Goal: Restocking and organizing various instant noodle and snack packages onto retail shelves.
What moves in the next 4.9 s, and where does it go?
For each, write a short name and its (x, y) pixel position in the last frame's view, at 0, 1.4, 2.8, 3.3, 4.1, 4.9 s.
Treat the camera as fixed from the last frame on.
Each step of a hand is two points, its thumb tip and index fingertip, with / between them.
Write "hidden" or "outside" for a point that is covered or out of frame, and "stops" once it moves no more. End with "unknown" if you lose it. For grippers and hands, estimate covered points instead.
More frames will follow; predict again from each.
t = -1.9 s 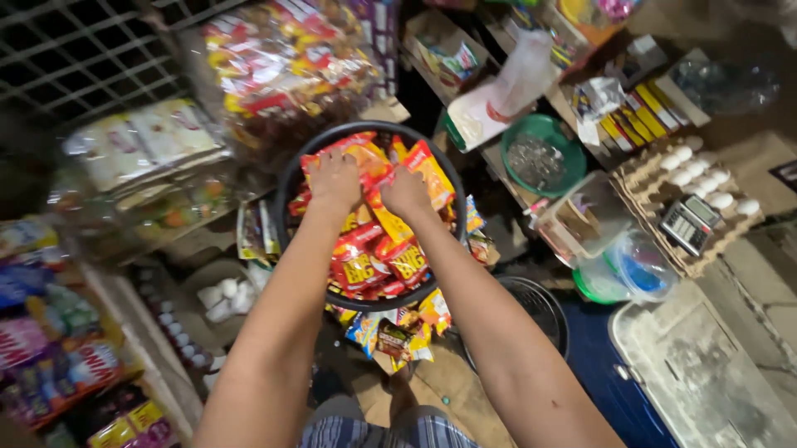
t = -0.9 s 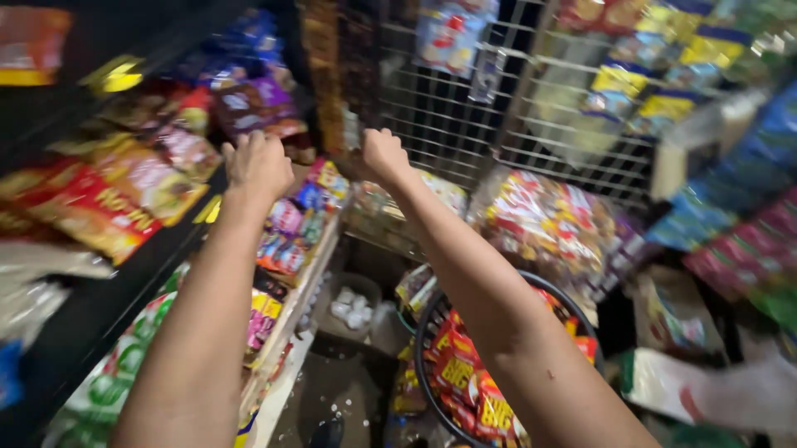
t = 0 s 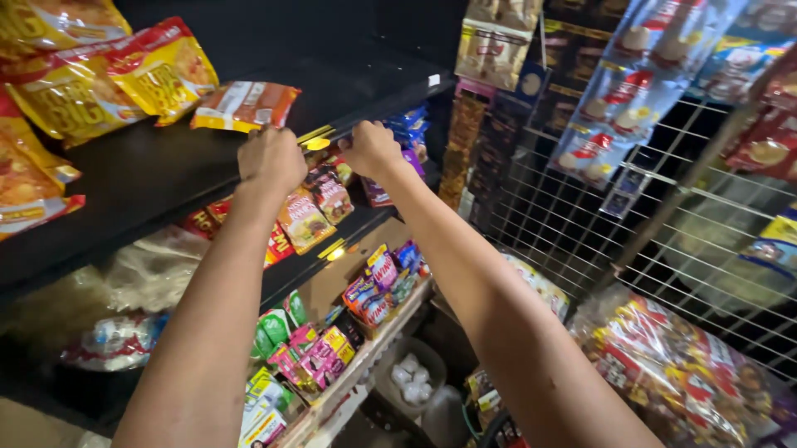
yellow-red Xtra Big noodle packet: (245, 106) (269, 108) (492, 212) (505, 255) (539, 269) (558, 305)
left hand: (294, 151)/(287, 150) (300, 106)/(292, 104) (443, 165)/(452, 178) (522, 212)/(515, 216) (530, 237)/(529, 234) (570, 278)/(568, 282)
right hand: (342, 142)/(357, 141) (341, 134)/(354, 123) (554, 200)/(561, 215) (524, 237)/(533, 217) (562, 235)/(561, 242) (625, 269)/(618, 281)

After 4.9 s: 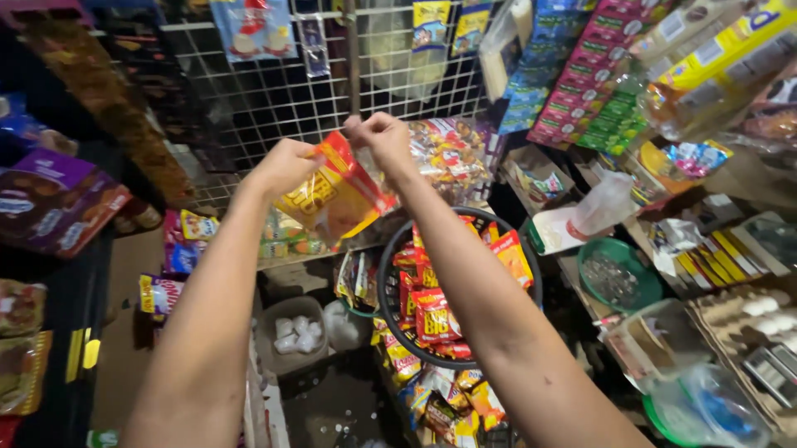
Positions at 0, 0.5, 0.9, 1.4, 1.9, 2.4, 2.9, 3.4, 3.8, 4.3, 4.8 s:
yellow-red Xtra Big noodle packet: (336, 189) (389, 187) (442, 205) (475, 241) stops
left hand: (325, 160)/(327, 164) (368, 153)/(374, 160) (422, 172)/(427, 178) (459, 217)/(458, 217) (494, 241)/(479, 217) (460, 229)/(442, 205) (300, 211)/(270, 191) outside outside outside outside
right hand: (351, 120)/(356, 134) (443, 162)/(445, 171) (492, 197)/(490, 200) (513, 235)/(510, 237) (509, 234)/(526, 237) (483, 210)/(492, 216) (313, 182)/(325, 179) (11, 202)/(52, 196) outside outside outside

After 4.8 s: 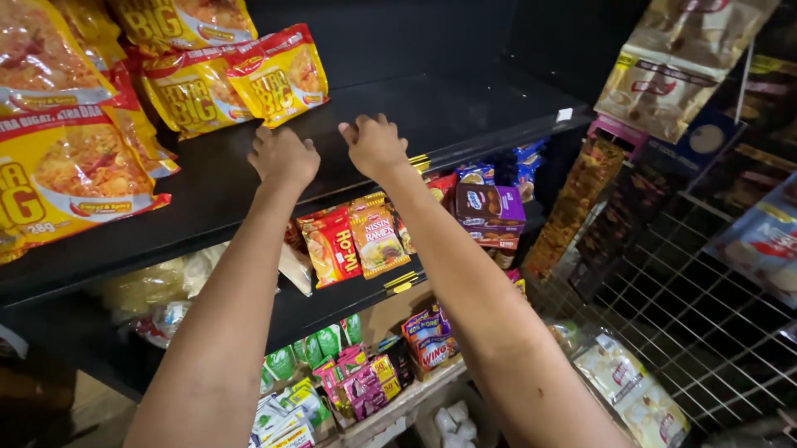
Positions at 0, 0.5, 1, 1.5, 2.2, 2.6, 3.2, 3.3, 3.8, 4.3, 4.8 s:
yellow-red Xtra Big noodle packet: (281, 78) (281, 78) (289, 71) (308, 87) (429, 135) (510, 184) (577, 300) (588, 323) (659, 433) outside outside
left hand: (309, 143)/(287, 140) (306, 125)/(277, 114) (291, 108)/(257, 114) (283, 86)/(283, 80) (387, 107)/(396, 113) (462, 143)/(459, 161) (538, 227)/(538, 246) (553, 245)/(553, 262) (634, 329)/(636, 344) outside outside
right hand: (342, 127)/(355, 132) (340, 120)/(355, 123) (344, 119)/(362, 126) (360, 111)/(375, 121) (482, 114)/(475, 122) (587, 166)/(562, 188) (663, 293)/(641, 300) (683, 313)/(659, 327) (761, 435)/(730, 443) outside outside

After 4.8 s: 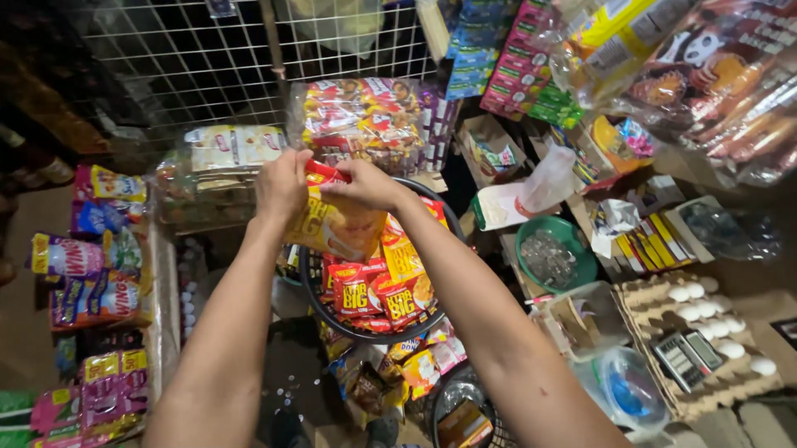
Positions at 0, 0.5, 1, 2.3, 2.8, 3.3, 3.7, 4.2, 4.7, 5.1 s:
yellow-red Xtra Big noodle packet: (336, 215) (369, 209) (397, 216) (397, 206) (413, 202) (422, 197) (422, 193) (422, 196) (415, 190) (415, 190)
left hand: (307, 150)/(301, 165) (327, 149)/(322, 175) (378, 186)/(369, 172) (371, 195)/(368, 195) (393, 189)/(383, 180) (400, 186)/(400, 180) (399, 174)/(391, 164) (414, 190)/(406, 179) (398, 199)/(393, 184) (289, 185)/(272, 165)
right hand: (322, 190)/(324, 187) (371, 186)/(374, 191) (403, 190)/(403, 199) (423, 207)/(439, 190) (420, 204)/(436, 198) (445, 196)/(448, 200) (445, 197)/(458, 196) (418, 195)/(431, 184) (410, 196)/(421, 184) (330, 177)/(337, 152)

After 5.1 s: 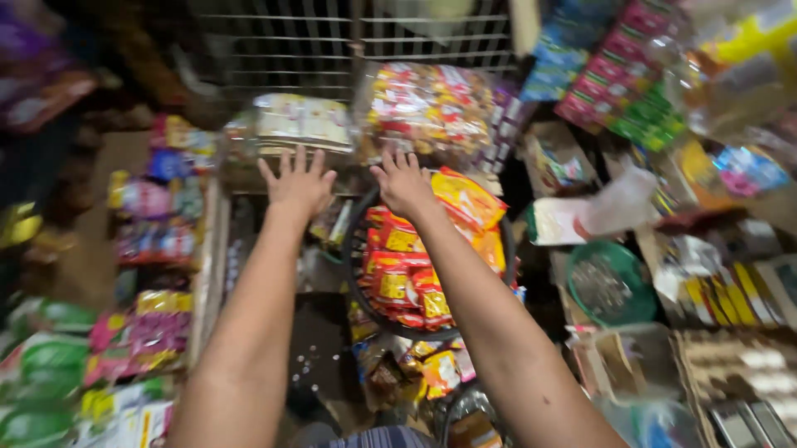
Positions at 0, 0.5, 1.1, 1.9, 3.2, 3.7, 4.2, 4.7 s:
left hand: (331, 174)/(317, 149) (94, 190)/(56, 160) outside outside unknown
right hand: (374, 172)/(386, 146) (147, 162)/(149, 127) outside outside outside outside unknown

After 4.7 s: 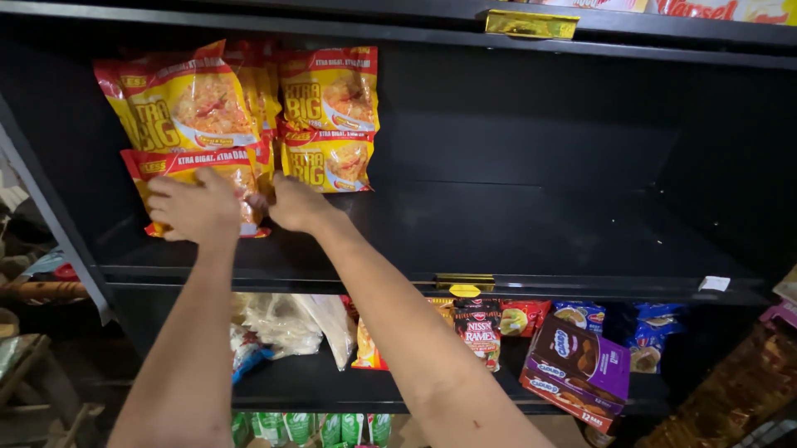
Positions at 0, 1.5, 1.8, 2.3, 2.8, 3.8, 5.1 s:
stack of Xtra Big noodle packets: (193, 147) (225, 149) (236, 152) (251, 150) (292, 139) (350, 146) (367, 149)
left hand: (205, 171)/(158, 184) (204, 140)/(150, 152) (204, 133)/(166, 137) (214, 126)/(180, 137) (271, 124)/(237, 127) (347, 134)/(309, 140) (389, 149)/(341, 148)
right hand: (251, 198)/(277, 183) (274, 208)/(307, 145) (265, 205)/(304, 133) (273, 199)/(307, 129) (322, 190)/(349, 127) (393, 190)/(411, 138) (404, 203)/(436, 145)

